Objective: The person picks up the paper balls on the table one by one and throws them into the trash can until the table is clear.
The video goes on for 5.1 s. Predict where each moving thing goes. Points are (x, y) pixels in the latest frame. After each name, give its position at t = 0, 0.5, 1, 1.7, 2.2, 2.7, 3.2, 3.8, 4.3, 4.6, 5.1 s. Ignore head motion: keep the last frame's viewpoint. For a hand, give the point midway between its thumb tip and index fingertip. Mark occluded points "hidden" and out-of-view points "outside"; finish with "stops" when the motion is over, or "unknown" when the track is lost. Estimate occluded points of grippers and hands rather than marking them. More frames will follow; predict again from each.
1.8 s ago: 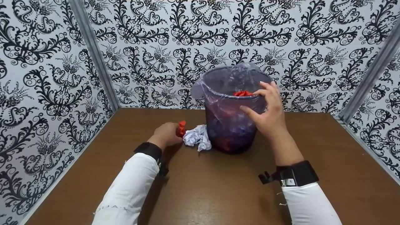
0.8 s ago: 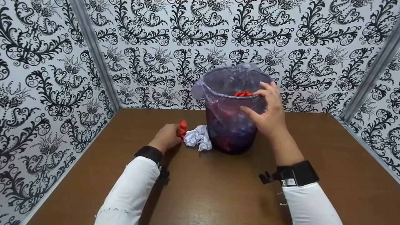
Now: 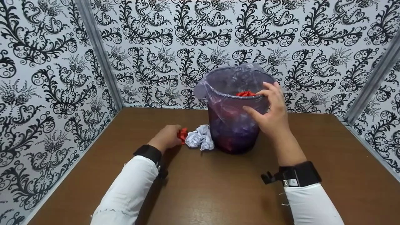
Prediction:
red crumpled paper ball: (182, 135) (180, 138) (178, 131) (191, 81) (219, 67) (229, 70) (232, 76) hidden hidden hidden hidden
left hand: (182, 140) (181, 142) (179, 136) (194, 89) (223, 73) (230, 75) (231, 77) (211, 70) (185, 104) (190, 125) (197, 141)

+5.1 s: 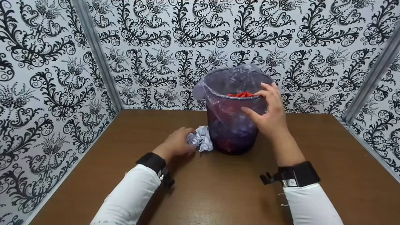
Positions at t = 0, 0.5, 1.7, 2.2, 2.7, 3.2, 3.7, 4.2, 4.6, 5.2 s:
white crumpled paper ball: (193, 139) (193, 139) (183, 120) (184, 90) (209, 73) (226, 73) (228, 77) hidden hidden hidden
left hand: (196, 142) (195, 142) (186, 125) (188, 94) (213, 75) (230, 76) (234, 81) (231, 78) (215, 78) (196, 110)

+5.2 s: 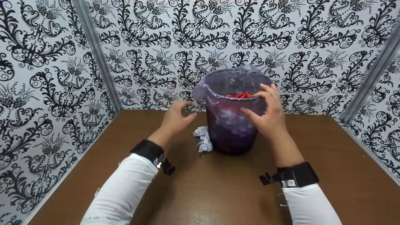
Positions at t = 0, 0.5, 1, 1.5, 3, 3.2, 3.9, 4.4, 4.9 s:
white crumpled paper ball: (205, 146) (206, 145) (206, 144) (204, 144) (196, 76) (208, 72) (230, 79) (233, 96) (233, 96)
left hand: (196, 110) (208, 139) (208, 148) (206, 148) (200, 82) (212, 77) (234, 84) (234, 86) (227, 76)

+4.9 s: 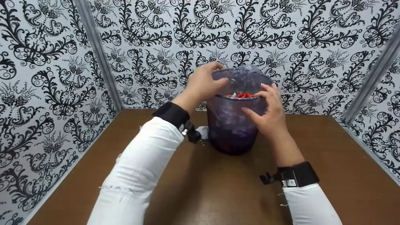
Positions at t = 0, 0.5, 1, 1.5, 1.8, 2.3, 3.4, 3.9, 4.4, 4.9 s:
white crumpled paper ball: (203, 133) (203, 133) (203, 133) (204, 130) (204, 132) (199, 133) (193, 88) (227, 62) (232, 74) (242, 96)
left hand: (228, 76) (192, 81) (201, 119) (206, 131) (206, 134) (201, 138) (196, 96) (230, 70) (236, 78) (235, 79)

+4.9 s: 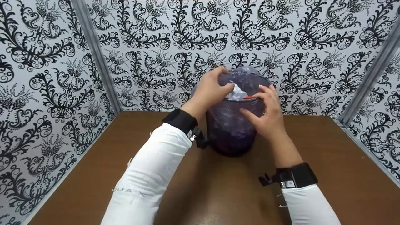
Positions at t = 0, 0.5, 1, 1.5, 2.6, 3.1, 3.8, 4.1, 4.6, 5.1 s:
left hand: (233, 81) (222, 93) (218, 96) (218, 97) (218, 97) (214, 86) (177, 97) (177, 104) (181, 110) (181, 113)
right hand: (249, 106) (249, 106) (250, 106) (249, 106) (249, 106) (264, 94) (284, 94) (281, 100) (277, 104) (275, 107)

